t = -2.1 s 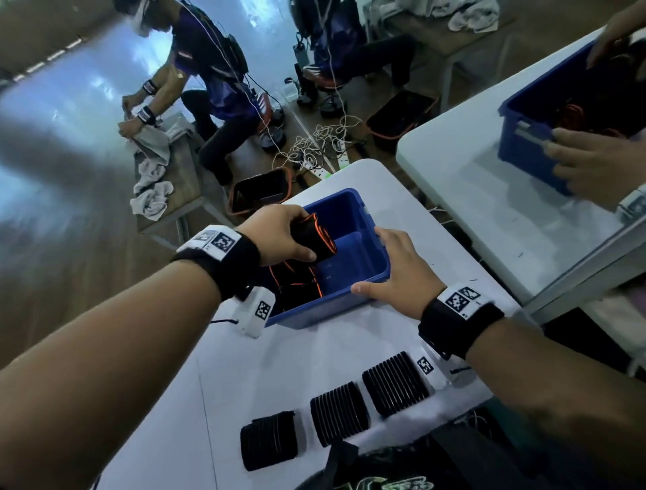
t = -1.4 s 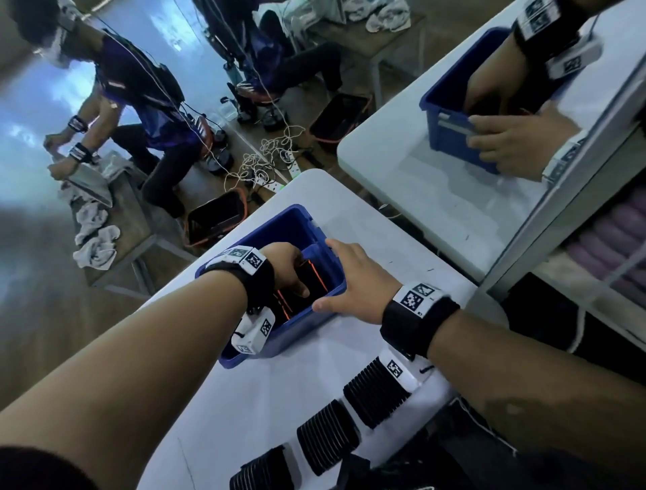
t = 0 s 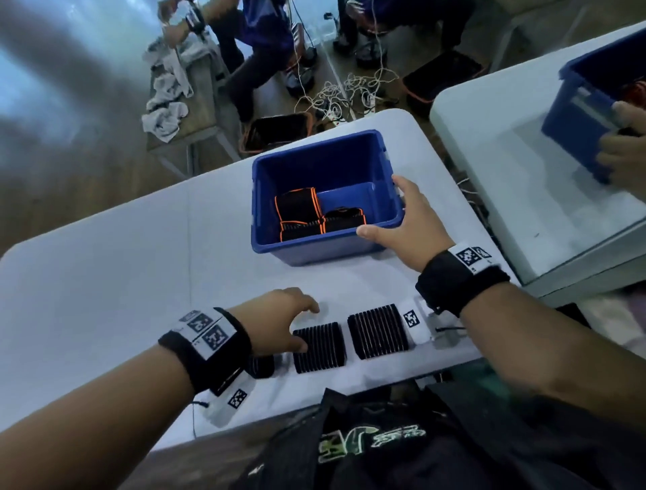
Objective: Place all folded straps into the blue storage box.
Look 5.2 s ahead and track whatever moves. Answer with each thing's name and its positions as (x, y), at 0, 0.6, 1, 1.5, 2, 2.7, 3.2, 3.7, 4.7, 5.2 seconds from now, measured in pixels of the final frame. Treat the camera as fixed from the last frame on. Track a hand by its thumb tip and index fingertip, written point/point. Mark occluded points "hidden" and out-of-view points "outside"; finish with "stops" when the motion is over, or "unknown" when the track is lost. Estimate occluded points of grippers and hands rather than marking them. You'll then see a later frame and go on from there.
black striped folded strap: (319, 347) (323, 351) (309, 296) (340, 200) (347, 203) (354, 210) (351, 209) (345, 208) stops
blue storage box: (325, 197) (326, 200) (328, 195) (336, 201) (339, 211) (343, 214) (342, 214) (333, 207) (329, 211) (329, 211)
left hand: (308, 346)/(318, 310) (317, 371)/(313, 344) (299, 298)/(299, 281) (331, 183)/(325, 168) (340, 204)/(338, 181) (345, 221)/(348, 190) (336, 215)/(339, 200) (349, 216)/(350, 205) (375, 341)/(384, 312) (370, 344)/(376, 316)
right hand: (360, 228)/(393, 179) (360, 228)/(392, 178) (371, 216)/(398, 175) (395, 216)/(399, 182) (401, 222)/(405, 185) (400, 220)/(406, 184) (401, 221)/(407, 185) (396, 222)/(402, 189) stops

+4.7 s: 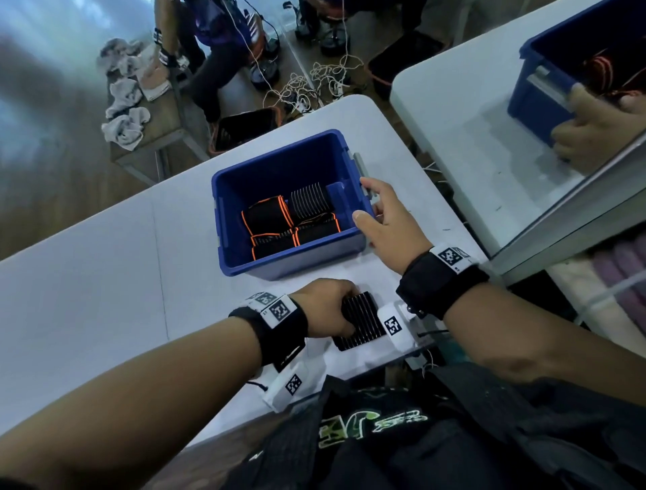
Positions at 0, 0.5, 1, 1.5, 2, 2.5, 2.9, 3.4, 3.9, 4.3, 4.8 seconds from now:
black striped folded strap: (358, 321) (354, 322) (339, 300) (261, 174) (311, 205) (314, 207) (310, 209) (294, 211) stops
blue storage box: (291, 205) (291, 206) (291, 204) (293, 208) (302, 205) (303, 204) (300, 204) (285, 209) (274, 214) stops
left hand: (351, 329)/(358, 300) (345, 333)/(350, 305) (332, 316)/(336, 288) (257, 187)/(253, 158) (305, 210)/(304, 192) (306, 201)/(308, 192) (304, 198)/(305, 191) (229, 272)/(227, 276) (231, 370)/(243, 339) (233, 373)/(239, 347) (237, 379)/(236, 352)
right hand: (358, 211)/(361, 178) (356, 211)/(360, 178) (357, 211)/(360, 179) (356, 211)/(360, 178) (359, 211)/(363, 177) (358, 210)/(363, 176) (358, 210)/(362, 177) (347, 210)/(349, 178) (339, 211)/(338, 179) stops

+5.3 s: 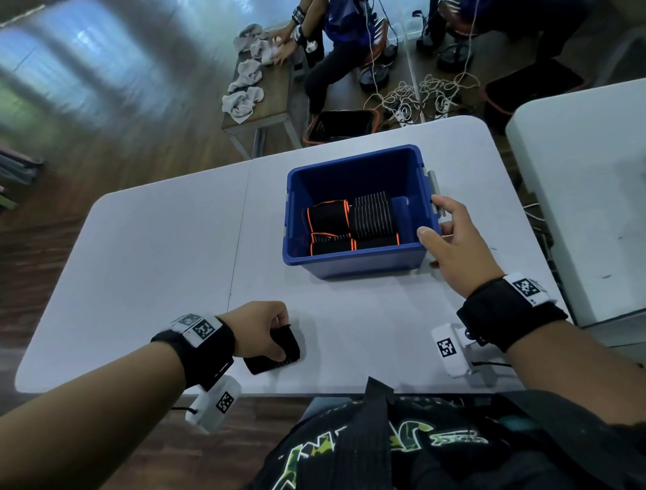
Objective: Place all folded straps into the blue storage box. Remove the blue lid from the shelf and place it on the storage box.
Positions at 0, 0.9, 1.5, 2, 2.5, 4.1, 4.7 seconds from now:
dark striped folded strap: (275, 350) (336, 216) (334, 219) (333, 220) (327, 222) hidden hidden
left hand: (282, 354)/(281, 330) (335, 203)/(337, 189) (329, 209)/(333, 203) (335, 216)/(333, 204) (308, 198)/(294, 179) unknown

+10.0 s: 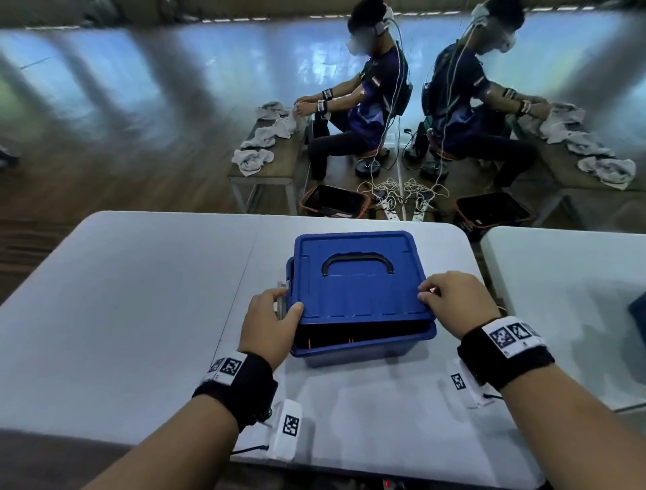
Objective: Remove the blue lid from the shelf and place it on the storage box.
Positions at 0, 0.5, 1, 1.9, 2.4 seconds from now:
blue storage box: (359, 318) (360, 318) (355, 317) (335, 313) (331, 313)
blue lid with black handle: (359, 277) (359, 293) (354, 297) (335, 298) (333, 298)
left hand: (299, 302)/(286, 290) (298, 320)/(281, 295) (283, 310)/(273, 288) (274, 300)/(276, 298) (277, 302)/(280, 301)
right hand: (422, 292)/(421, 290) (426, 309)/(427, 293) (419, 313)/(428, 284) (405, 308)/(400, 296) (393, 304)/(395, 296)

